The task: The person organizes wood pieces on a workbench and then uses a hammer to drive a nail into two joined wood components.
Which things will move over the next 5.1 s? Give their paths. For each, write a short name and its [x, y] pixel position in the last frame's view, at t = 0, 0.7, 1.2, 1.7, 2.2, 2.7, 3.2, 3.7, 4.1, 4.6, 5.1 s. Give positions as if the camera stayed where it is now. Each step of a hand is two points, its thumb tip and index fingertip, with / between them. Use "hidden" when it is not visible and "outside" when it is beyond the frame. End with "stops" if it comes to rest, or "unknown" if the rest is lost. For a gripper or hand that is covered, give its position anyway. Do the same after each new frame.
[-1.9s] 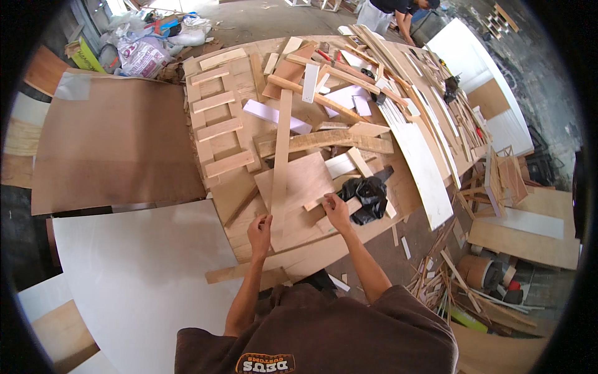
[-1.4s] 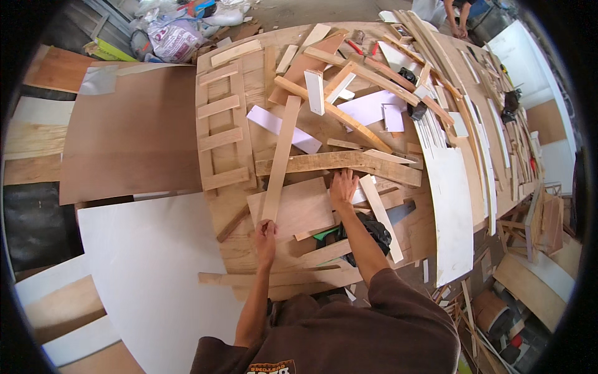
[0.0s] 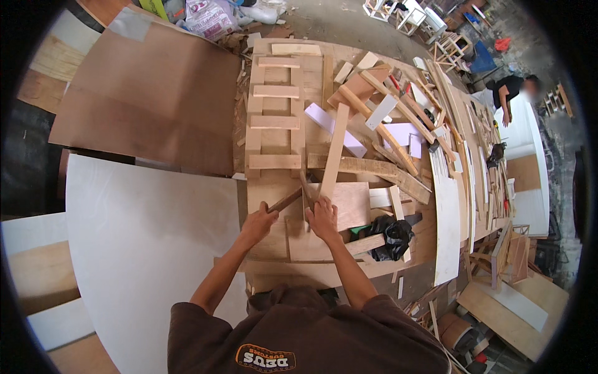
claw hammer with dark wooden handle: [285, 202] [268, 202] [262, 186] [278, 158] [285, 160] [286, 168] [289, 168] [303, 131] [303, 138] stops
small hammer with pale handle: [306, 192] [320, 187] [322, 188] [322, 193] [321, 187] [319, 217] [323, 236] [331, 201] [332, 195] [348, 254] [355, 265]
long flat wooden slat: [335, 153] [327, 152] [326, 151] [325, 151] [327, 151] [322, 161] stops
left hand: [272, 221]/[274, 218] [247, 228]/[247, 225] [252, 216]/[252, 214] [271, 191]/[270, 189] [284, 192]/[283, 190] [278, 192]/[275, 190] [290, 194]/[292, 197] [303, 155]/[304, 157] [296, 192]/[298, 192] [311, 250]/[310, 249] [293, 267]/[292, 266]
right hand: [307, 211]/[316, 204] [316, 204]/[324, 202] [318, 204]/[327, 200] [316, 205]/[325, 202] [314, 197]/[322, 197] [318, 216]/[319, 210] [316, 230]/[318, 226] [327, 204]/[328, 195] [329, 208]/[328, 189] [344, 253]/[351, 245] [354, 264]/[360, 257]

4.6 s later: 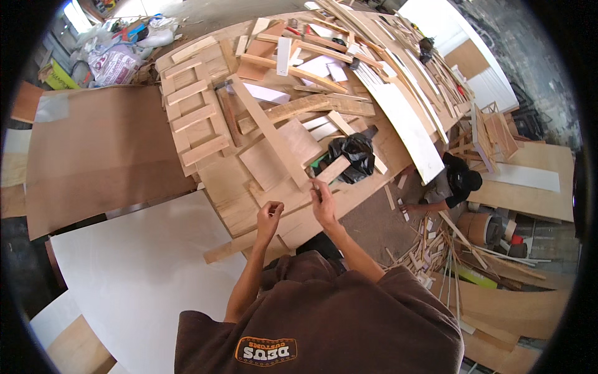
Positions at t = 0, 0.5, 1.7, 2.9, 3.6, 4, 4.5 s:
small hammer with pale handle: [316, 189] [337, 202] [319, 259] [318, 225] [321, 218] stops
long thin plywood strip: [280, 225] [280, 225] [259, 236] [266, 234] stops
left hand: [282, 204]/[282, 205] [277, 230]/[276, 230] [310, 217]/[309, 215] [306, 217]/[306, 214] [302, 220]/[307, 213] [304, 221]/[307, 213] [308, 217]/[308, 214]
right hand: [312, 190]/[313, 179] [335, 201]/[338, 192] [316, 253]/[316, 255] [310, 222]/[316, 222] [309, 215]/[316, 214] stops

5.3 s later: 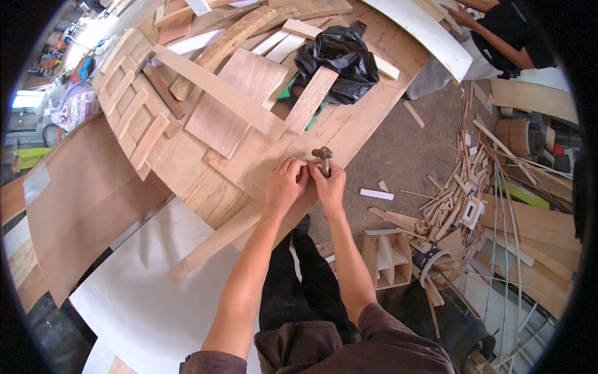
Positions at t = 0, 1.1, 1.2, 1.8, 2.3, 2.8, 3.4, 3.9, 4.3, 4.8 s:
small hammer with pale handle: [325, 165] [325, 167] [332, 168] [334, 178] [322, 175] [322, 179] [323, 182] [320, 178] stops
right hand: [312, 165]/[314, 164] [313, 164]/[312, 166] [323, 163]/[319, 166] [330, 177]/[335, 173] [320, 175]/[323, 168] [319, 181]/[322, 174] stops

